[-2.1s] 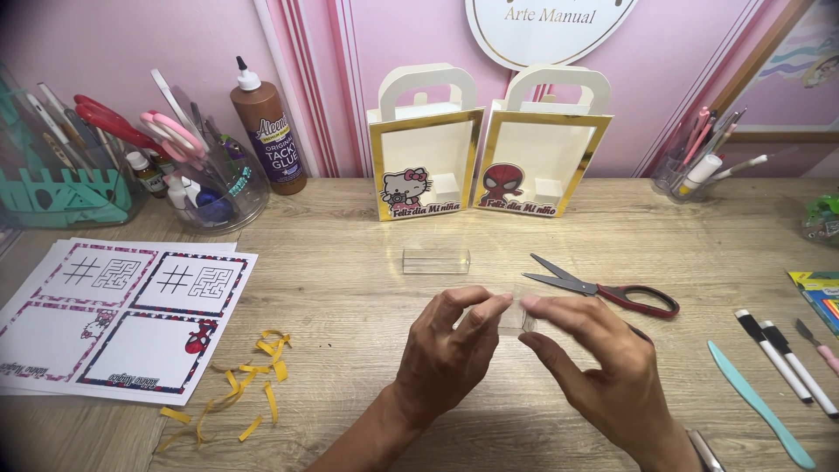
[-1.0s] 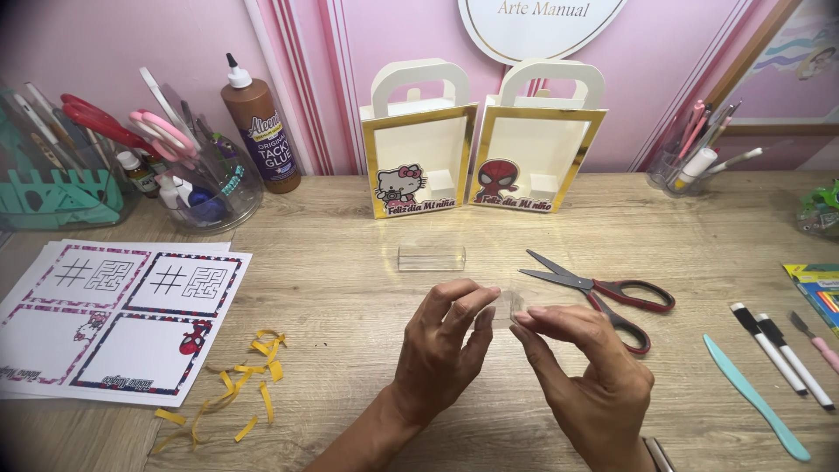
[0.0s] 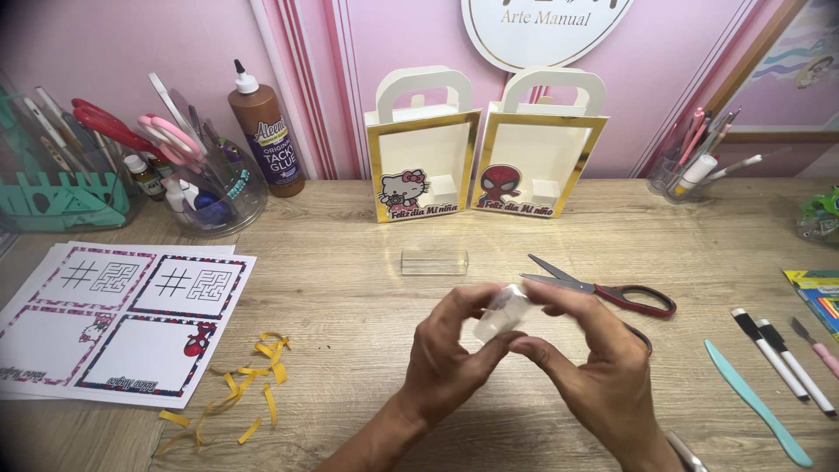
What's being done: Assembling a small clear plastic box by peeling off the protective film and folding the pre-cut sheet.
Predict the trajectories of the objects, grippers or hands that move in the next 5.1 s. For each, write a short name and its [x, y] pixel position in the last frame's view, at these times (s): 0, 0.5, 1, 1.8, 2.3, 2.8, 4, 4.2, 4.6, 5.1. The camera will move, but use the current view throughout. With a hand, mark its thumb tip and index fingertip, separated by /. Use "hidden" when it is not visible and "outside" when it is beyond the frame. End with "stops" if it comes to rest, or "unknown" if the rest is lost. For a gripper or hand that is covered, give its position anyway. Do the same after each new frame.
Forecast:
clear plastic folding box: [502, 313] [494, 300] [504, 315] [508, 322] [505, 322] [506, 327] [510, 318] [508, 314] [470, 294] [479, 296]
left hand: [522, 332]/[500, 293] [497, 304]/[489, 285] [518, 333]/[516, 278] [527, 344]/[507, 308] [520, 335]/[510, 304] [520, 338]/[514, 306] [526, 339]/[514, 307] [525, 338]/[512, 307] [478, 298]/[471, 274] [497, 311]/[483, 282]
right hand: [512, 346]/[531, 288] [518, 324]/[530, 277] [507, 336]/[511, 299] [529, 334]/[526, 318] [522, 343]/[525, 320] [523, 353]/[523, 327] [529, 311]/[531, 289] [517, 312]/[518, 289] [479, 330]/[477, 265] [488, 325]/[495, 282]

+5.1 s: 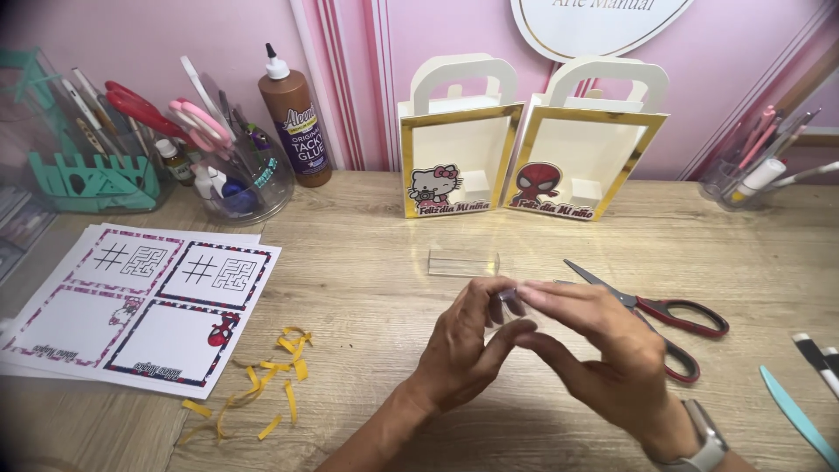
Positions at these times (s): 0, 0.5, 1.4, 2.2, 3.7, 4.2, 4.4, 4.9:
clear plastic folding box: [511, 308] [524, 328] [521, 320] [530, 321] [530, 323] [534, 325] [531, 320] [515, 316]
left hand: [529, 325]/[515, 291] [536, 342]/[536, 312] [537, 331]/[530, 301] [534, 328]/[531, 302] [531, 328]/[537, 307] [543, 335]/[534, 310] [539, 323]/[549, 299] [540, 343]/[522, 256]
right hand: [521, 343]/[532, 297] [536, 359]/[564, 293] [548, 335]/[536, 327] [553, 326]/[557, 322] [544, 333]/[546, 322] [550, 329]/[540, 306] [546, 328]/[536, 294] [528, 343]/[536, 298]

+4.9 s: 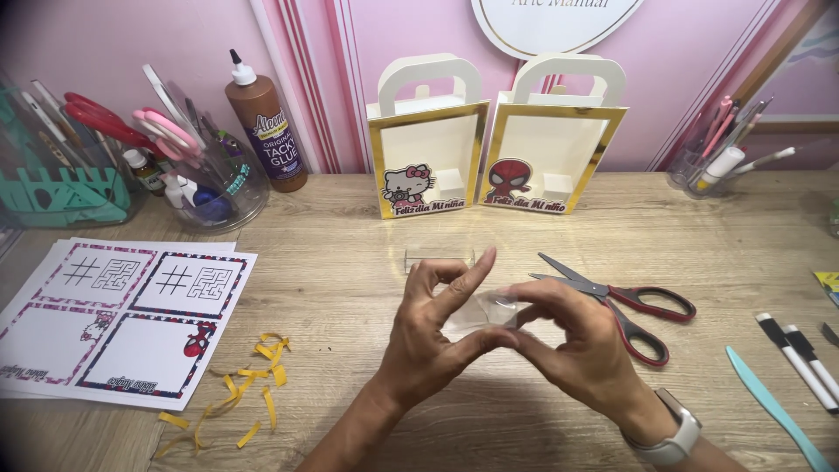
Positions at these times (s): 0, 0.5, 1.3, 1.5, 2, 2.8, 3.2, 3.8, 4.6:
clear plastic folding box: [482, 312] [515, 276] [501, 284] [504, 282] [502, 281] [498, 294] [504, 348] [502, 354] [504, 358]
left hand: [507, 338]/[487, 253] [510, 317]/[485, 256] [504, 321]/[470, 232] [507, 320]/[478, 239] [500, 314]/[489, 302] [489, 303]/[484, 276] [485, 350]/[490, 329] [475, 387]/[473, 310] [472, 353]/[479, 339]
right hand: [497, 338]/[502, 293] [523, 301]/[519, 282] [514, 312]/[507, 293] [519, 312]/[513, 290] [515, 308]/[507, 290] [514, 320]/[526, 281] [524, 373]/[519, 326] [548, 357]/[521, 322] [526, 337]/[522, 336]

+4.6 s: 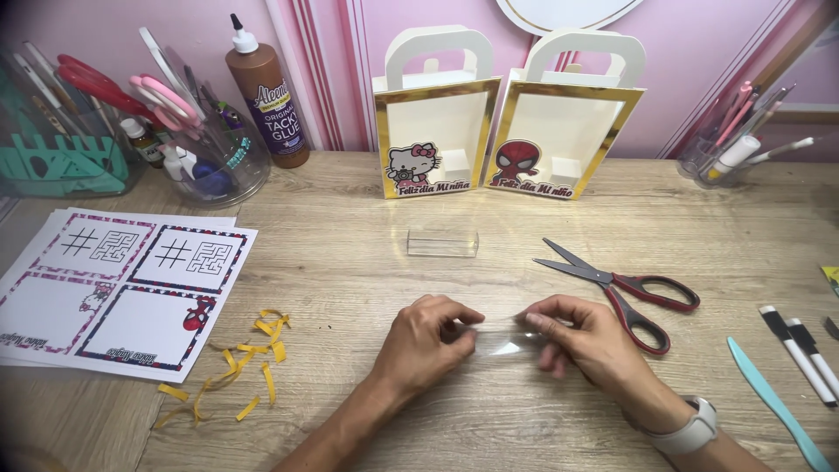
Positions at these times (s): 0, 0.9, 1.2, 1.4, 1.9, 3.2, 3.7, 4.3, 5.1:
clear plastic folding box: [506, 341] [503, 327] [494, 321] [488, 303] [482, 305] [478, 324] stops
left hand: [474, 335]/[481, 321] [488, 352]/[483, 291] [496, 346]/[487, 300] [486, 327]/[482, 285] [491, 322]/[479, 280] [485, 335]/[489, 304] [497, 340]/[491, 312] [495, 338]/[489, 315] [491, 332]/[482, 313]
right hand: [529, 321]/[524, 320] [540, 306]/[529, 310] [507, 345]/[503, 307] [499, 330]/[494, 290] [499, 322]/[510, 322] [502, 334]/[502, 331] [505, 334]/[510, 322] [507, 328]/[501, 321] [503, 338]/[498, 316]

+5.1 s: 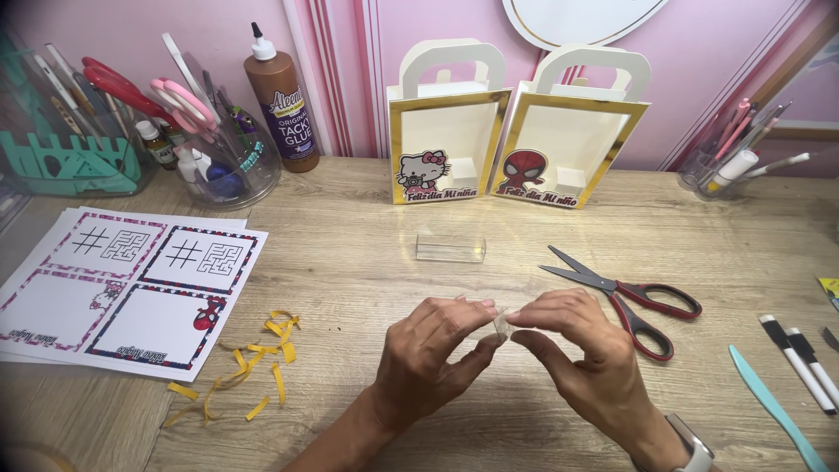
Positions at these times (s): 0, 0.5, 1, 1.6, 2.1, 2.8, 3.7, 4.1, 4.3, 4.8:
left hand: [501, 333]/[494, 314] [507, 340]/[495, 316] [506, 339]/[497, 317] [507, 343]/[505, 321] [510, 345]/[501, 320] [515, 350]/[503, 327] [509, 344]/[501, 322] stops
right hand: [513, 340]/[508, 318] [512, 336]/[509, 319] [524, 343]/[536, 302] [514, 350]/[524, 279] [519, 350]/[515, 324] [518, 356]/[516, 334] [520, 341]/[517, 328] [522, 340]/[518, 332] [526, 337]/[518, 337] [518, 339]/[534, 316]

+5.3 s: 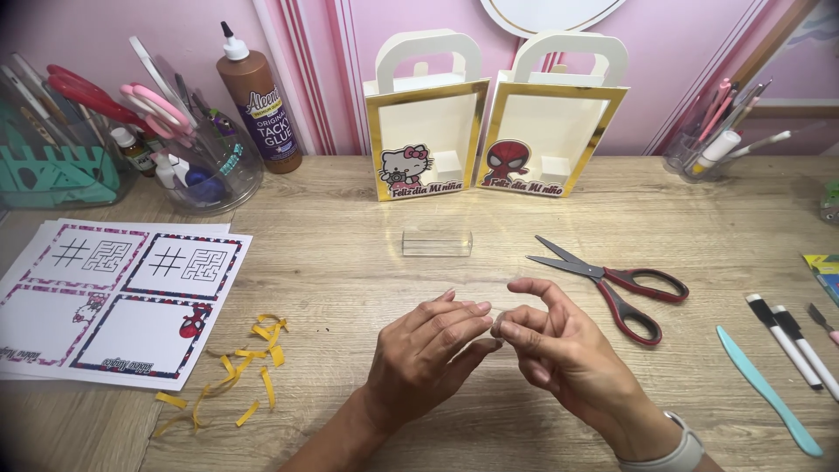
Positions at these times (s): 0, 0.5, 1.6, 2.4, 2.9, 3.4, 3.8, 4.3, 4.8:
clear plastic folding box: [492, 328] [492, 328] [491, 325] [488, 329] [483, 334] [479, 332] [493, 331] [503, 333] [500, 349]
left hand: [496, 340]/[489, 321] [496, 338]/[495, 315] [475, 343]/[470, 311] [473, 349]/[456, 323] [472, 345]/[472, 308] [462, 346]/[476, 300] [454, 366]/[458, 294] [448, 330]/[462, 334] [450, 338]/[463, 333]
right hand: [505, 330]/[510, 292] [502, 324]/[511, 288] [526, 337]/[539, 301] [522, 347]/[531, 324] [521, 351]/[494, 336] [519, 365]/[486, 348] [515, 365]/[544, 300] [513, 350]/[516, 278] [550, 315]/[520, 294]

